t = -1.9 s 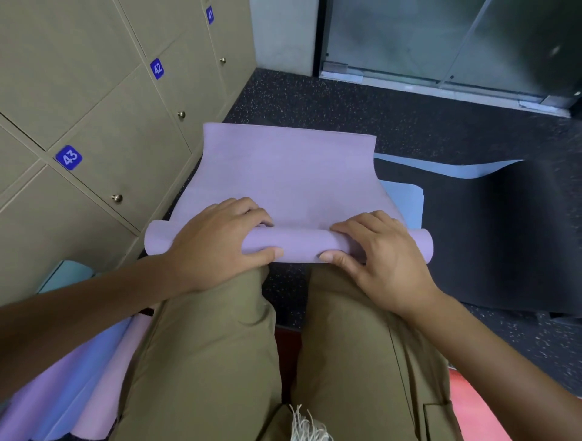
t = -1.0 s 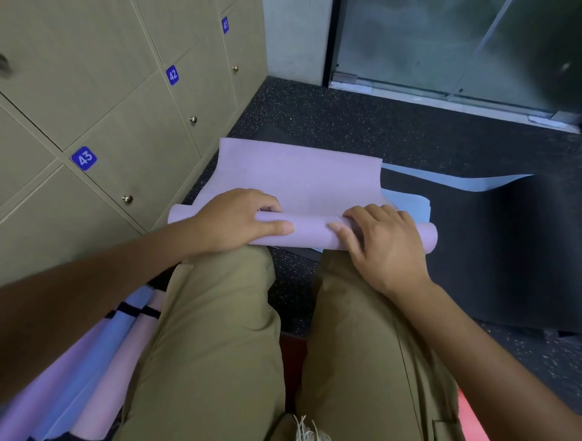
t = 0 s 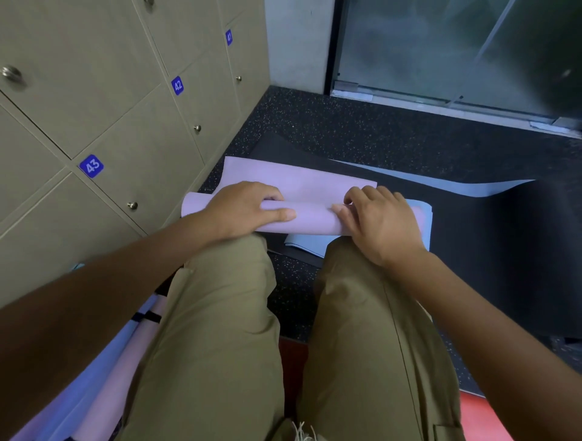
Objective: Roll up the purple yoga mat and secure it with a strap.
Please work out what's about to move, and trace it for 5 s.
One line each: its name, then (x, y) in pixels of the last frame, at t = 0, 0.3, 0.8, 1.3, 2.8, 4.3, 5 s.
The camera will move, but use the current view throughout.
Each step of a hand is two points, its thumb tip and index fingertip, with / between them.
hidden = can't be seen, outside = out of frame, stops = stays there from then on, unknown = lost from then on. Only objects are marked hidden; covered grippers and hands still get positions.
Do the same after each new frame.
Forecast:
light purple yoga mat: (303, 206) (305, 207) (302, 207) (308, 207) (312, 423) (311, 382) (308, 356)
left hand: (295, 213)/(283, 212) (296, 207)/(282, 209) (295, 229)/(264, 198) (299, 227)/(273, 203) outside/(251, 405) outside/(282, 382) (283, 415)/(298, 355)
right hand: (340, 205)/(356, 210) (336, 207)/(349, 211) (335, 190)/(343, 208) (329, 217)/(355, 202) outside outside/(345, 391) (338, 400)/(328, 350)

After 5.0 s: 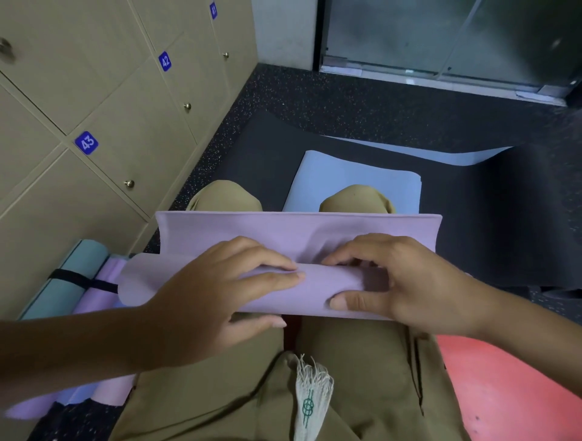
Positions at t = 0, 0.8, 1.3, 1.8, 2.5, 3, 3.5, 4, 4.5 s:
light purple yoga mat: (305, 273) (310, 253) (309, 233) (310, 209) (311, 198) (321, 145) (352, 99) (302, 208) (324, 213)
left hand: (285, 317)/(296, 275) (289, 264)/(294, 230) (298, 266)/(293, 207) (319, 235)/(287, 200) (317, 230)/(301, 184) (325, 176)/(316, 134) (349, 163)/(344, 100) (327, 254)/(318, 192) (378, 223)/(328, 151)
right hand: (330, 302)/(321, 269) (345, 273)/(339, 234) (350, 223)/(346, 213) (355, 233)/(364, 193) (350, 199)/(359, 180) (392, 146)/(436, 86) (417, 32)/outside (288, 137)/(292, 39) (334, 158)/(346, 88)

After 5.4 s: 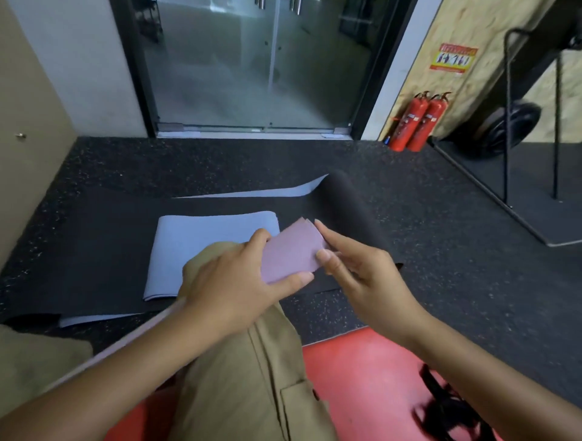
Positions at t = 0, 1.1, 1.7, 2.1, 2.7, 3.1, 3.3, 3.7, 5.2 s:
light purple yoga mat: (277, 259) (225, 282) (218, 281) (211, 280) (196, 277) (197, 277) (200, 273) (202, 275) (209, 295)
black loop strap: (436, 391) (442, 400) (429, 392) (395, 345) (371, 311) (368, 294) (363, 286) (336, 271) (309, 280)
left hand: (310, 275)/(268, 253) (365, 310)/(325, 283) (359, 301)/(321, 278) (353, 295)/(316, 275) (333, 282)/(294, 271) (334, 282)/(296, 271) (338, 283)/(296, 273) (334, 249)/(331, 273) (244, 318)/(217, 291)
right hand: (318, 252)/(312, 220) (439, 421)/(436, 397) (427, 388)/(434, 394) (392, 328)/(385, 341) (369, 312)/(356, 293) (360, 295)/(351, 278) (353, 294)/(348, 264) (324, 285)/(322, 255) (317, 304)/(302, 268)

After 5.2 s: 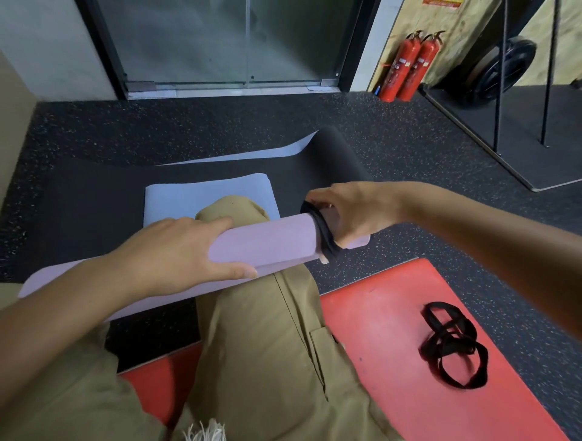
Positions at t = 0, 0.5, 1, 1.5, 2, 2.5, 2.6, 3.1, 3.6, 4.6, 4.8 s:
light purple yoga mat: (218, 255) (204, 255) (228, 253) (229, 253) (227, 253) (229, 269) (226, 262) (124, 187) outside outside outside
black loop strap: (323, 231) (338, 247) (297, 242) (327, 232) (324, 222) (308, 216) (304, 210) (229, 134) outside outside outside
left hand: (258, 274)/(224, 251) (262, 278)/(226, 248) (277, 274)/(253, 252) (267, 271)/(235, 252) (267, 257)/(232, 251) (272, 298)/(235, 238) (267, 294)/(233, 231) (174, 223)/(142, 143) outside outside outside
right hand: (327, 256)/(309, 222) (347, 279)/(315, 258) (300, 255)/(289, 239) (337, 246)/(320, 231) (341, 200)/(318, 204) (312, 214)/(330, 195) (313, 204)/(327, 189) (243, 136)/(268, 115) outside outside outside

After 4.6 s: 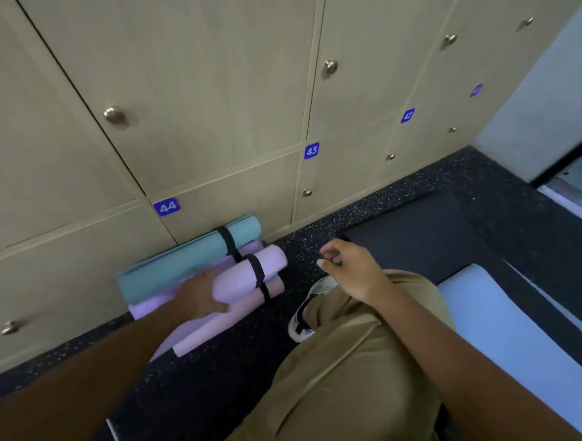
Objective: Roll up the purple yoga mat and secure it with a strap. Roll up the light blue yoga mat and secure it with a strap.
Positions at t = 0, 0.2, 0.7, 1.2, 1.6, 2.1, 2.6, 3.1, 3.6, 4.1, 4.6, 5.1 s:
light purple yoga mat: (223, 291) (230, 313) (231, 334) (228, 346) (228, 346) hidden hidden hidden hidden hidden hidden hidden
black loop strap: (257, 269) (265, 291) (261, 316) (262, 322) (262, 322) hidden hidden hidden hidden hidden hidden hidden
light blue yoga mat: (505, 332) (505, 332) (505, 332) (505, 332) (505, 332) (505, 332) (505, 332) (505, 332) (505, 332) (524, 330) (558, 328) (560, 333)
left hand: (234, 311)/(218, 276) (250, 328)/(230, 300) (238, 345)/(226, 319) (255, 304)/(247, 286) (301, 246)/(296, 238) (443, 237)/(432, 228) (467, 287)/(456, 276) (472, 271)/(459, 262) (463, 275)/(443, 269) (470, 280)/(451, 272) (506, 284)/(491, 274) (543, 297)/(538, 280)
right hand: (319, 261)/(321, 255) (314, 262)/(316, 257) (315, 268)/(314, 263) (310, 260)/(311, 254) (358, 228)/(358, 220) (487, 264)/(488, 259) (479, 317)/(480, 311) (417, 311)/(424, 298) (408, 316)/(422, 298) (427, 311)/(427, 309) (503, 310)/(499, 313) outside

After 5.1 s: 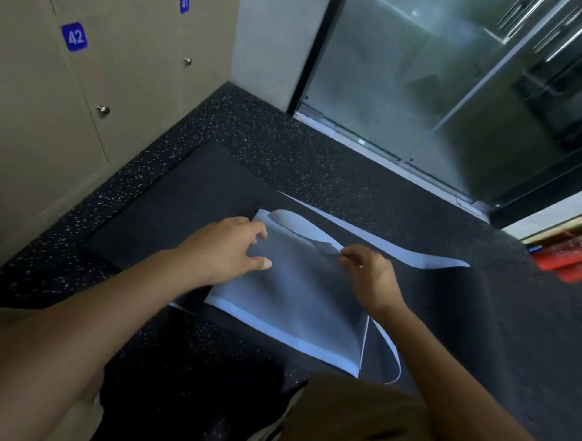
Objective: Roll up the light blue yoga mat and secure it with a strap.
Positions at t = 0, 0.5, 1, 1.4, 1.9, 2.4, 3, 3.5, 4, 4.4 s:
light blue yoga mat: (300, 291) (309, 295) (317, 263) (300, 286) (286, 271) (301, 287) (284, 354) outside outside outside
left hand: (273, 263)/(268, 239) (302, 249)/(296, 236) (285, 205)/(281, 214) (269, 195)/(267, 204) (285, 216)/(267, 213) (310, 278)/(298, 243) unknown
right hand: (342, 258)/(338, 263) (341, 232)/(334, 234) (330, 223)/(343, 210) (291, 295)/(307, 292) (317, 247)/(331, 250) (355, 303)/(361, 301) outside unknown

